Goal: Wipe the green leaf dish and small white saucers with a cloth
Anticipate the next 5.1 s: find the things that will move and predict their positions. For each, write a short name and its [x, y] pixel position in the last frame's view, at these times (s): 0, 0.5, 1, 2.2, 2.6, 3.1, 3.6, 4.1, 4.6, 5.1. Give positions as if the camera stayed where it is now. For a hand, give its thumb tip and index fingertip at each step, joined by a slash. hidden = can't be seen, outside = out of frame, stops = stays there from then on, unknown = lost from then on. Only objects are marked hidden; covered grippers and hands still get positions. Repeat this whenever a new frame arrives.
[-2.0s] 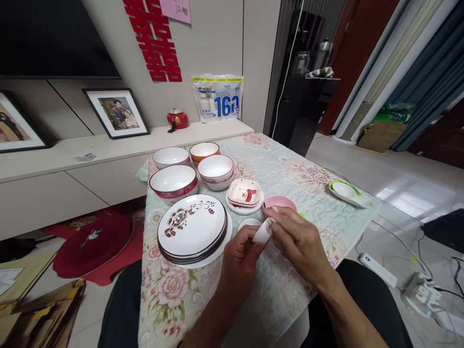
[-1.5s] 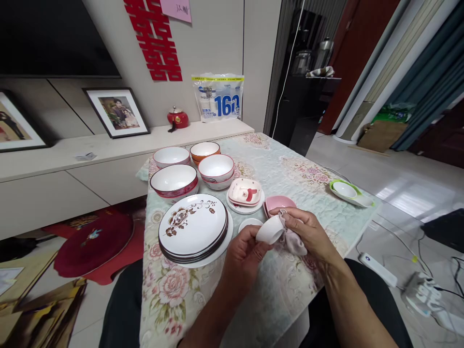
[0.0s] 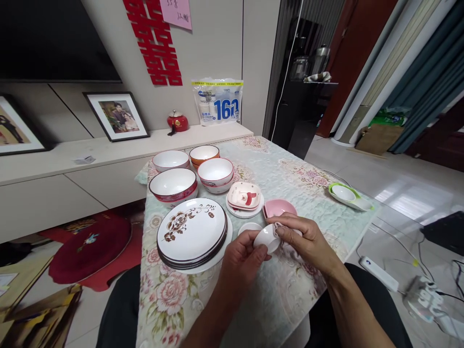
small white saucer: [267, 239] [275, 240] [271, 237] [263, 229] [259, 229] [254, 226] [262, 232] [264, 237] [268, 233] [263, 241]
pale pink cloth: [287, 242] [291, 244] [294, 249] [259, 238] [286, 231] [263, 236] [258, 239] [281, 237] [289, 244] [278, 227]
left hand: [270, 246]/[270, 242] [272, 252]/[277, 252] [272, 251]/[272, 249] [267, 244]/[265, 245] [261, 238]/[256, 236] [256, 236]/[254, 234] [267, 244]/[263, 249] [270, 245]/[267, 249] [268, 248]/[265, 246] [267, 244]/[272, 245]
right hand: [274, 229]/[264, 221] [280, 217]/[267, 216] [282, 217]/[269, 214] [268, 235]/[262, 235] [273, 224]/[275, 226] [267, 234]/[264, 240] [267, 235]/[261, 237] [274, 230]/[267, 229] [280, 215]/[270, 216] [269, 233]/[257, 226]

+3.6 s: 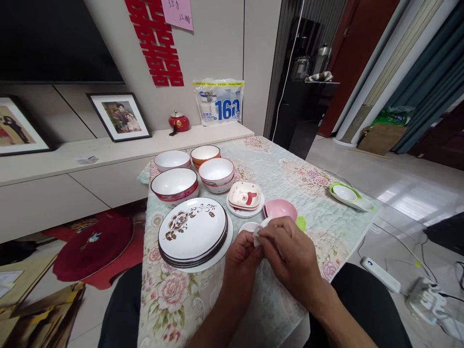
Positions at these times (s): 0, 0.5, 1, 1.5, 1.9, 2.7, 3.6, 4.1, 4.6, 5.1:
small white saucer: [262, 231] [264, 236] [267, 231] [263, 240] [270, 236] [266, 231] [252, 229] [266, 242] [264, 239] [267, 241]
pale pink cloth: [258, 238] [281, 236] [289, 243] [278, 226] [287, 243] [292, 247] [262, 245] [276, 240] [274, 236] [285, 248]
left hand: [267, 243]/[263, 248] [270, 244]/[267, 248] [268, 246]/[265, 245] [267, 243]/[272, 244] [266, 246]/[271, 243] [259, 238]/[262, 233] [249, 227]/[254, 214] [263, 240]/[266, 218] [274, 254]/[265, 218] [274, 250]/[274, 221]
right hand: [267, 234]/[261, 236] [274, 228]/[267, 228] [280, 214]/[271, 215] [268, 231]/[257, 225] [280, 214]/[271, 214] [279, 221]/[278, 219] [263, 244]/[253, 245] [274, 236]/[271, 234] [271, 230]/[269, 230] [271, 235]/[268, 233]

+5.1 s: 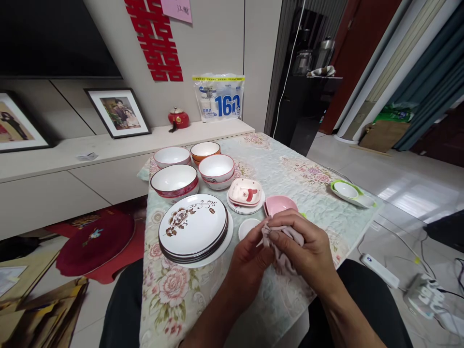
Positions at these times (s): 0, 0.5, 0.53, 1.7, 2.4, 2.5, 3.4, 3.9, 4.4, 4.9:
small white saucer: [268, 238] [266, 234] [266, 234] [262, 230] [255, 227] [257, 229] [262, 232] [262, 233] [262, 231] [244, 220]
pale pink cloth: [286, 245] [277, 234] [277, 234] [269, 231] [277, 251] [279, 254] [279, 253] [282, 253] [275, 239] [278, 263]
left hand: [275, 247]/[275, 217] [270, 244]/[263, 212] [271, 245]/[264, 212] [269, 243]/[262, 214] [258, 237]/[254, 211] [256, 233]/[255, 214] [263, 238]/[262, 215] [264, 239]/[265, 216] [263, 239]/[261, 215] [239, 226]/[235, 205]
right hand: [272, 231]/[269, 229] [277, 221]/[273, 220] [277, 221]/[273, 220] [271, 229]/[263, 232] [265, 250]/[258, 245] [268, 247]/[259, 247] [270, 244]/[265, 250] [264, 241]/[261, 246] [262, 236]/[259, 241] [270, 256]/[265, 259]

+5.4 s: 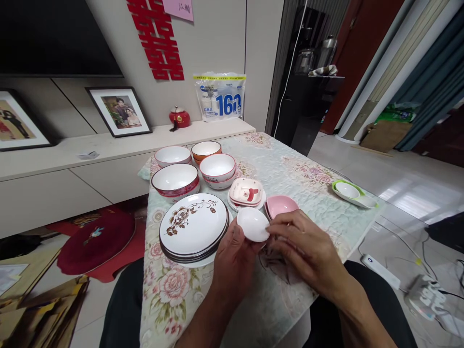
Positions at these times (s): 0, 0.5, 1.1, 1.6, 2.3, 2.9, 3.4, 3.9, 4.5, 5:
small white saucer: [253, 224] [295, 196] [349, 189] stops
small white saucer: [256, 232] [256, 232] [256, 232] [256, 232] [256, 232] [257, 229] [249, 229] [248, 231] [259, 239] [262, 243]
pale pink cloth: [278, 263] [278, 263] [278, 263] [278, 263] [278, 263] [278, 263] [278, 263] [273, 249] [268, 232] [268, 235]
left hand: [240, 222]/[249, 211] [255, 229]/[255, 210] [259, 230]/[259, 215] [257, 227]/[257, 215] [241, 235]/[239, 220] [245, 235]/[243, 220] [238, 227]/[245, 218] [234, 225]/[245, 218] [255, 244]/[257, 219] [255, 240]/[264, 225]
right hand: [277, 240]/[265, 231] [302, 212]/[294, 210] [355, 191]/[350, 193] [352, 194]/[345, 195] [274, 237]/[266, 234] [270, 239]/[263, 244] [272, 242]/[263, 238] unknown

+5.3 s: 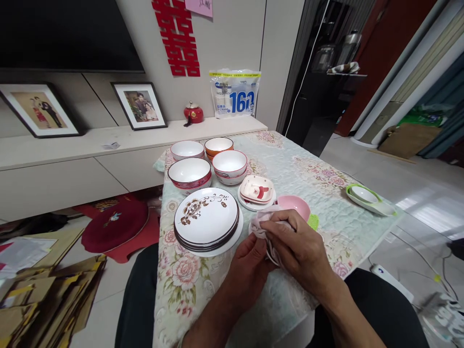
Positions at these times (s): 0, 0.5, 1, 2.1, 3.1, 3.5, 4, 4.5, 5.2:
pale pink cloth: [267, 225] [279, 238] [284, 244] [280, 227] [283, 226] [279, 223] [277, 221] [276, 220] [278, 228]
left hand: [269, 237]/[277, 230] [275, 248]/[281, 228] [274, 247]/[274, 218] [280, 255]/[284, 230] [281, 253]/[286, 232] [294, 272]/[285, 226] [294, 270]/[285, 228] [289, 261]/[286, 234] [274, 243]/[276, 221]
right hand: [274, 230]/[259, 225] [280, 229]/[267, 222] [280, 227]/[272, 225] [283, 228]/[271, 223] [287, 225]/[277, 221] [282, 225]/[273, 224] [282, 226]/[273, 223] [285, 228]/[273, 224] [281, 228]/[279, 230]

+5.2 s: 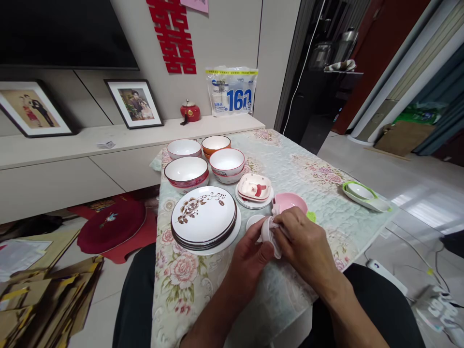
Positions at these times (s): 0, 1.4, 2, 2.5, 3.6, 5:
small white saucer: [270, 236] [270, 235] [268, 237] [262, 230] [270, 232] [263, 231]
pale pink cloth: [276, 225] [294, 264] [277, 227] [279, 240] [296, 238] [278, 217]
left hand: [271, 240]/[274, 218] [280, 254]/[269, 216] [266, 237]/[274, 222] [258, 229]/[266, 217] [274, 238]/[269, 242] [269, 240]/[266, 249]
right hand: [279, 225]/[276, 227] [274, 243]/[274, 252] [277, 221]/[275, 225] [274, 224]/[273, 229] [285, 224]/[280, 220] [271, 236]/[261, 234]

